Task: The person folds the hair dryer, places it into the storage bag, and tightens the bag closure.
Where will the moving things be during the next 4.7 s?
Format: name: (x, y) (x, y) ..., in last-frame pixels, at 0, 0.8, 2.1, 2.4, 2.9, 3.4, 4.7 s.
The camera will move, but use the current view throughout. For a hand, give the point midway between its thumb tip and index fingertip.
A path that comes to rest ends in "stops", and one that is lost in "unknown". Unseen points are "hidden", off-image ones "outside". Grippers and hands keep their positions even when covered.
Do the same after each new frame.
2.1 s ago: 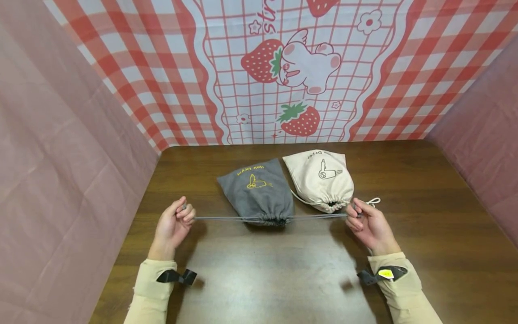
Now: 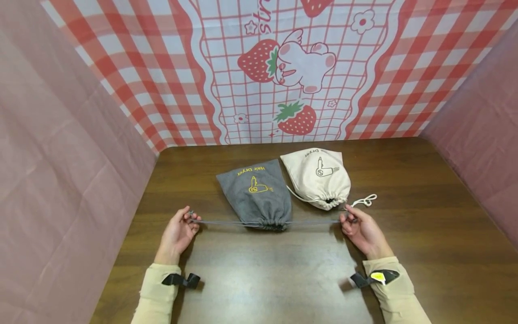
left hand: (193, 212) (195, 206) (209, 196) (214, 194) (224, 190) (234, 192) (239, 199)
right hand: (354, 211) (355, 202) (342, 194) (336, 191) (324, 191) (315, 195) (309, 201)

